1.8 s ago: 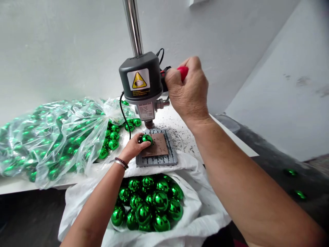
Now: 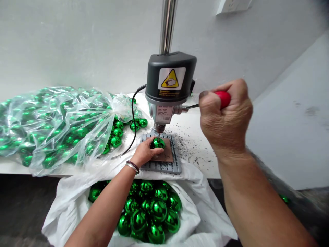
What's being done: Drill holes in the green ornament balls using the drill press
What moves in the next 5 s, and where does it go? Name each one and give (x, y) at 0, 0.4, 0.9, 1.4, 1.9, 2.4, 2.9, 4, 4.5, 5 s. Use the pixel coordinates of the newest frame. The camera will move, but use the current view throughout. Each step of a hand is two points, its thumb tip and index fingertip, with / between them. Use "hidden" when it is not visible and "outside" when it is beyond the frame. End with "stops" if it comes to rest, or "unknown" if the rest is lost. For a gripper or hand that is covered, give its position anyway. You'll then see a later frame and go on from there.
drill press lever with red knob: (221, 99) (217, 112) (215, 119) (216, 119) (213, 125) (205, 136) (218, 81) hidden hidden (221, 85)
shiny green ornament ball: (158, 144) (158, 144) (157, 144) (158, 145) (158, 145) (158, 144) (153, 149) (114, 182) (108, 190) hidden
left hand: (163, 150)/(160, 139) (163, 150)/(160, 139) (163, 150)/(160, 140) (163, 151)/(158, 139) (163, 151)/(158, 139) (162, 150)/(158, 141) (159, 156)/(156, 145) (119, 190)/(111, 169) (112, 191)/(106, 172) (115, 143)/(116, 136)
right hand: (206, 92)/(212, 99) (203, 104)/(207, 111) (203, 110)/(206, 116) (202, 109)/(206, 116) (200, 118)/(203, 123) (194, 131)/(196, 132) (199, 78)/(211, 83) unknown

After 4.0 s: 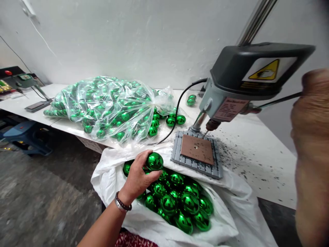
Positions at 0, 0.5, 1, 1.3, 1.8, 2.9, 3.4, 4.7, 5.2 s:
drill press lever with red knob: hidden hidden outside outside outside outside outside (291, 145) outside
shiny green ornament ball: (154, 163) (148, 167) hidden hidden hidden hidden hidden hidden hidden
shiny green ornament ball: hidden hidden (154, 130) (154, 133) (170, 138) (196, 143) (198, 144) (198, 144) (188, 147)
left hand: (158, 171)/(152, 151) (152, 169)/(147, 152) (153, 131)/(154, 125) (156, 138)/(155, 129) (171, 134)/(171, 137) (201, 150)/(199, 136) (203, 151)/(199, 137) (203, 152)/(200, 138) (193, 156)/(191, 142)

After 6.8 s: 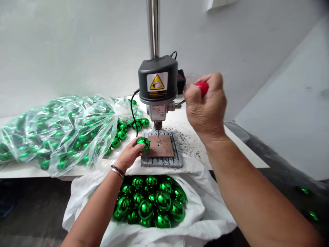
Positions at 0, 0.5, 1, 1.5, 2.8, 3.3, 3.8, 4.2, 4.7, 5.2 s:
drill press lever with red knob: (201, 89) (200, 88) (200, 89) (202, 95) (199, 121) (203, 93) (204, 93) (204, 94) (201, 95) (200, 95)
shiny green ornament ball: (143, 144) (153, 142) (158, 140) (159, 142) (160, 142) (157, 143) hidden hidden hidden hidden
shiny green ornament ball: hidden hidden hidden hidden hidden hidden (117, 145) (121, 144) (136, 145) (151, 141)
left hand: (144, 144)/(145, 138) (157, 142)/(155, 137) (163, 146)/(161, 136) (166, 147)/(162, 136) (165, 148)/(162, 140) (163, 150)/(160, 140) (119, 150)/(120, 145) (124, 147)/(121, 142) (139, 145)/(138, 137) (154, 144)/(152, 136)
right hand: (187, 84)/(194, 88) (187, 82)/(193, 87) (187, 84)/(194, 87) (189, 88)/(195, 93) (188, 116)/(191, 118) (189, 91)/(194, 95) (189, 92)/(194, 91) (186, 93)/(194, 92) (186, 91)/(194, 92) (189, 88)/(193, 92)

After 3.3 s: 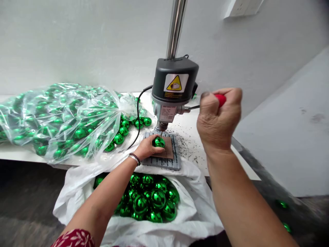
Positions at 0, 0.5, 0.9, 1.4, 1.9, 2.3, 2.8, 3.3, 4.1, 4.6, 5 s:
drill press lever with red knob: (219, 100) (219, 100) (219, 101) (216, 101) (215, 101) (216, 101) (216, 102) (215, 115) (201, 138) (219, 98) (220, 99)
shiny green ornament ball: hidden (118, 140) (122, 139) (138, 142) (152, 140) (155, 139) (160, 141) (160, 142) (160, 143) (153, 148) (130, 172)
left hand: (164, 150)/(161, 140) (119, 145)/(120, 140) (124, 143)/(121, 137) (141, 143)/(140, 135) (156, 143)/(153, 135) (158, 145)/(156, 135) (164, 147)/(162, 135) (164, 149)/(163, 138) (164, 149)/(163, 141) (157, 156)/(158, 144) (127, 158)/(130, 148)
right hand: (206, 96)/(209, 101) (203, 97)/(208, 97) (200, 97)/(209, 98) (201, 95)/(209, 98) (206, 93)/(207, 98) (204, 94)/(206, 98) (204, 94)/(207, 98) (202, 109)/(207, 114) (194, 130)/(197, 131) (203, 93)/(210, 98) (205, 95)/(210, 97)

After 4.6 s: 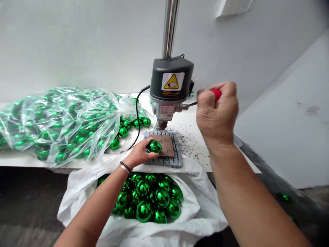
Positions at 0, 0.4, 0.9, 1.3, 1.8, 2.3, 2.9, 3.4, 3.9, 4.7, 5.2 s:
drill press lever with red knob: (214, 95) (216, 96) (216, 98) (216, 99) (213, 99) (212, 99) (212, 99) (212, 110) (208, 122) (215, 92) (217, 93)
shiny green ornament ball: (154, 148) (132, 172) hidden hidden hidden hidden hidden hidden hidden hidden hidden
shiny green ornament ball: hidden hidden (122, 143) (132, 140) (149, 138) (156, 139) (160, 141) (161, 141) (161, 141) (151, 151) hidden
left hand: (158, 155)/(158, 143) (129, 158)/(131, 148) (124, 146)/(122, 137) (130, 138)/(133, 139) (152, 138)/(149, 130) (159, 139)/(158, 134) (165, 145)/(160, 134) (166, 146)/(162, 135) (166, 146)/(163, 136) (155, 157)/(155, 146) (126, 135)/(124, 128)
right hand: (200, 90)/(206, 95) (201, 93)/(206, 94) (202, 95)/(207, 96) (199, 95)/(207, 96) (201, 92)/(204, 96) (200, 91)/(204, 95) (201, 92)/(204, 96) (201, 105)/(204, 109) (198, 114)/(202, 117) (199, 87)/(207, 91) (201, 90)/(209, 91)

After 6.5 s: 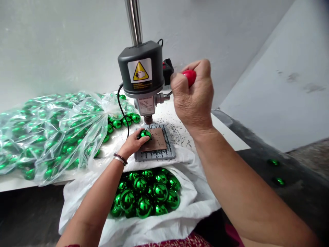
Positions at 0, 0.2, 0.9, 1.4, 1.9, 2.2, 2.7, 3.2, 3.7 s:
drill press lever with red knob: (188, 78) (188, 78) (189, 82) (189, 84) (189, 101) (188, 109) (186, 117) (188, 80) (191, 81)
shiny green ornament ball: (145, 136) (148, 137) (150, 136) (152, 136) (152, 136) (152, 136) (151, 136) (145, 139) hidden
left hand: (149, 137)/(147, 130) (151, 139)/(149, 131) (157, 140)/(153, 132) (158, 140)/(155, 134) (158, 140)/(154, 135) (158, 140)/(154, 135) (158, 141)/(154, 135) (151, 145)/(150, 136) (113, 137)/(112, 131)
right hand: (174, 70)/(181, 77) (174, 71)/(181, 77) (175, 77)/(181, 81) (174, 79)/(182, 83) (178, 97)/(182, 100) (177, 103)/(182, 106) (175, 113)/(180, 114) (174, 77)/(181, 79) (174, 80)/(183, 79)

